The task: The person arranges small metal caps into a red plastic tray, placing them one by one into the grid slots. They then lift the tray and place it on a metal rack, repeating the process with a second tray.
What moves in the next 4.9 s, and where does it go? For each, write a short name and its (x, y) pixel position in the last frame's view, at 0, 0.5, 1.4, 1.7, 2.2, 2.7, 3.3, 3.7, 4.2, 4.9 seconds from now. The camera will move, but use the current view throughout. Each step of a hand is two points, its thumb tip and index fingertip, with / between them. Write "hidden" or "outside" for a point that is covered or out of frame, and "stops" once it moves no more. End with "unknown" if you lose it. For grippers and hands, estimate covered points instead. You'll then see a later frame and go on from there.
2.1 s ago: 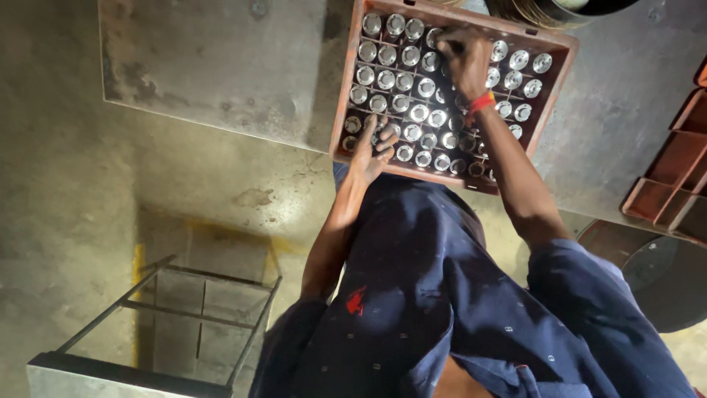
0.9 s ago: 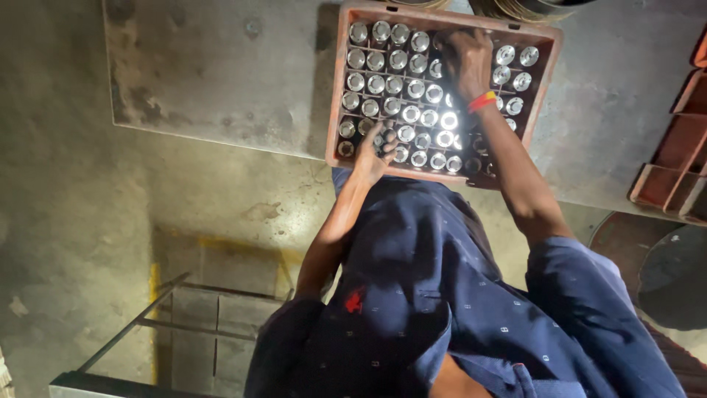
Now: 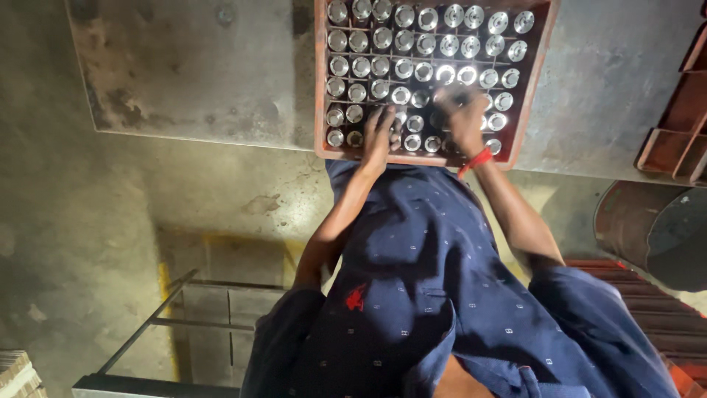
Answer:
handful of small dark metal caps: (392, 133) (389, 145) (385, 147) (409, 141) (398, 146) (412, 148) (392, 149) (412, 147) (398, 146) (410, 158)
left hand: (394, 104)/(398, 106) (393, 123)/(397, 121) (384, 122)/(395, 117) (412, 126)/(415, 105) (397, 124)/(407, 124) (420, 134)/(419, 109) (395, 122)/(400, 125) (422, 133)/(419, 109) (396, 121)/(402, 128) (420, 131)/(415, 118)
right hand: (433, 90)/(439, 85) (445, 43)/(463, 36) (472, 54)/(464, 36) (419, 122)/(417, 122) (483, 52)/(481, 38) (419, 136)/(415, 141) (474, 92)/(470, 70) (423, 134)/(418, 135) (498, 60)/(493, 42) (413, 166)/(416, 156)

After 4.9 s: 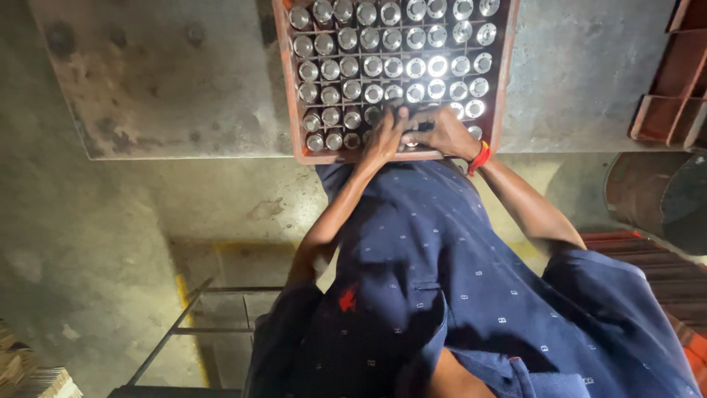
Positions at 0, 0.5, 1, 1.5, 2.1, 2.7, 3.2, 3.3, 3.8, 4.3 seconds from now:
shiny metal cylinder: (462, 32) (462, 32) (462, 32) (462, 32) (462, 32) (462, 32) (462, 32) (462, 32) (462, 32) (558, 24)
handful of small dark metal caps: (402, 133) (387, 133) (374, 136) (373, 138) (373, 137) (373, 136) (372, 138) (372, 138) (376, 140) (367, 143)
left hand: (410, 101)/(404, 90) (384, 109)/(394, 111) (370, 117)/(379, 120) (369, 119)/(379, 121) (369, 117)/(380, 120) (367, 115)/(377, 121) (367, 113)/(377, 122) (367, 114)/(377, 122) (371, 117)/(381, 121) (361, 120)/(372, 124)
right hand: (406, 140)/(409, 131) (479, 56)/(484, 41) (482, 60)/(494, 48) (478, 57)/(489, 47) (501, 46)/(494, 33) (491, 56)/(492, 37) (454, 45)/(485, 16) (453, 44)/(487, 12) (451, 47)/(479, 23) (546, 33)/(585, 17)

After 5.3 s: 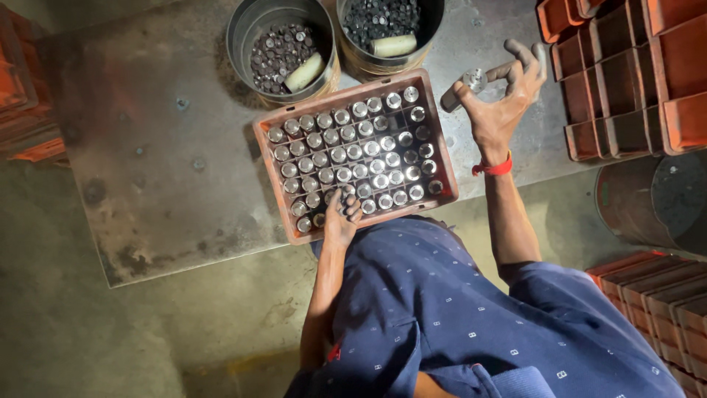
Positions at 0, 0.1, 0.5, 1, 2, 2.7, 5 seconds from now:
cream cylindrical tapping block: (304, 73) (304, 73) (304, 73) hidden hidden hidden (377, 90)
shiny metal cylinder: (464, 90) (461, 90) (400, 122) (394, 119) hidden hidden hidden
handful of small dark metal caps: (346, 203) (346, 202) (347, 206) (352, 200) (360, 206) (361, 205) hidden
left hand: (339, 189)/(348, 190) (339, 188)/(348, 190) (339, 188)/(347, 191) (352, 184)/(359, 176) (357, 185)/(363, 182) (353, 188)/(361, 184) (294, 153)/(273, 161)
right hand: (458, 85)/(487, 84) (457, 87)/(484, 85) (395, 129)/(405, 110) (386, 153)/(387, 141) (394, 111)/(398, 102) (432, 97)/(424, 88) (388, 66)/(398, 42)

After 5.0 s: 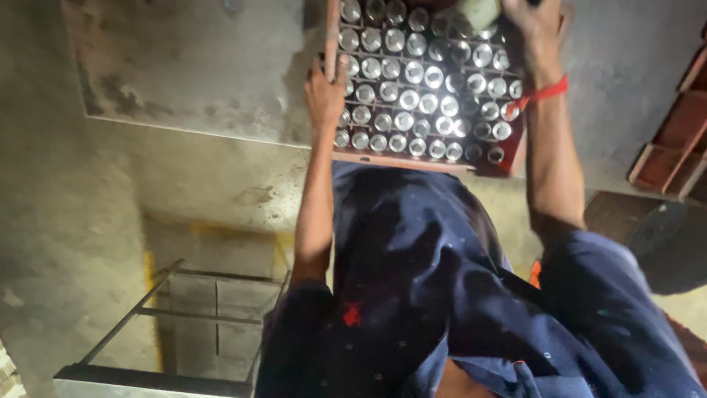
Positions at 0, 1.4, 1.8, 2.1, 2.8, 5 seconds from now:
cream cylindrical tapping block: (477, 13) (499, 162) (527, 125) (530, 129) (520, 114) (526, 61)
left hand: (348, 52)/(317, 49) (331, 51)/(320, 58) (332, 49)/(321, 59) (331, 50)/(318, 58) (337, 48)/(323, 60) (346, 49)/(329, 63)
right hand: outside (495, 170)/(512, 150) (509, 137)/(541, 119) (519, 136)/(546, 117) (526, 113)/(546, 98) (519, 57)/(550, 37)

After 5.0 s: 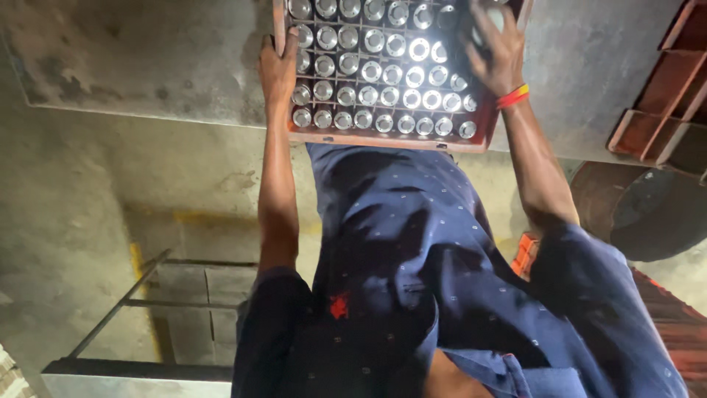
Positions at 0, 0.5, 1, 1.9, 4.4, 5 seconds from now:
cream cylindrical tapping block: (486, 22) (494, 7) outside (504, 6) (430, 103) (413, 75)
left hand: (297, 22)/(283, 38) (302, 18)/(284, 28) (303, 20)/(275, 17) (302, 20)/(267, 15) (303, 56)/(282, 53) (294, 72)/(260, 65)

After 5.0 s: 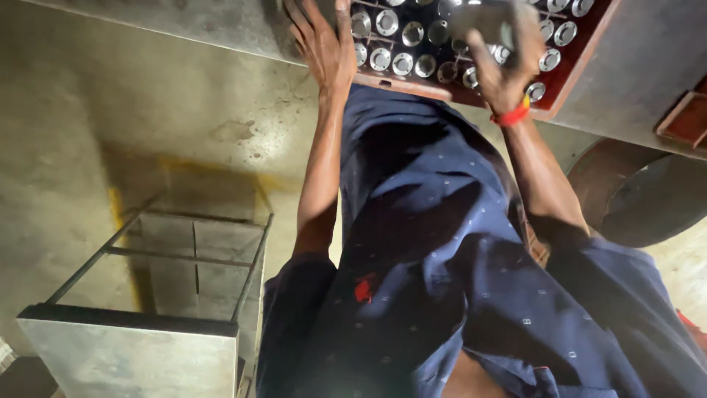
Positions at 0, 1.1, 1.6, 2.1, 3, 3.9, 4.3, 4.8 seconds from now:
cream cylindrical tapping block: (486, 22) (501, 12) outside outside outside outside outside outside
left hand: (341, 3)/outside (335, 7)/outside (328, 10)/outside (329, 8)/outside (357, 33)/(342, 10) (334, 7)/outside (340, 7)/outside (349, 5)/outside
right hand: (459, 49)/(488, 14) (489, 35)/(517, 5) outside outside outside outside outside outside

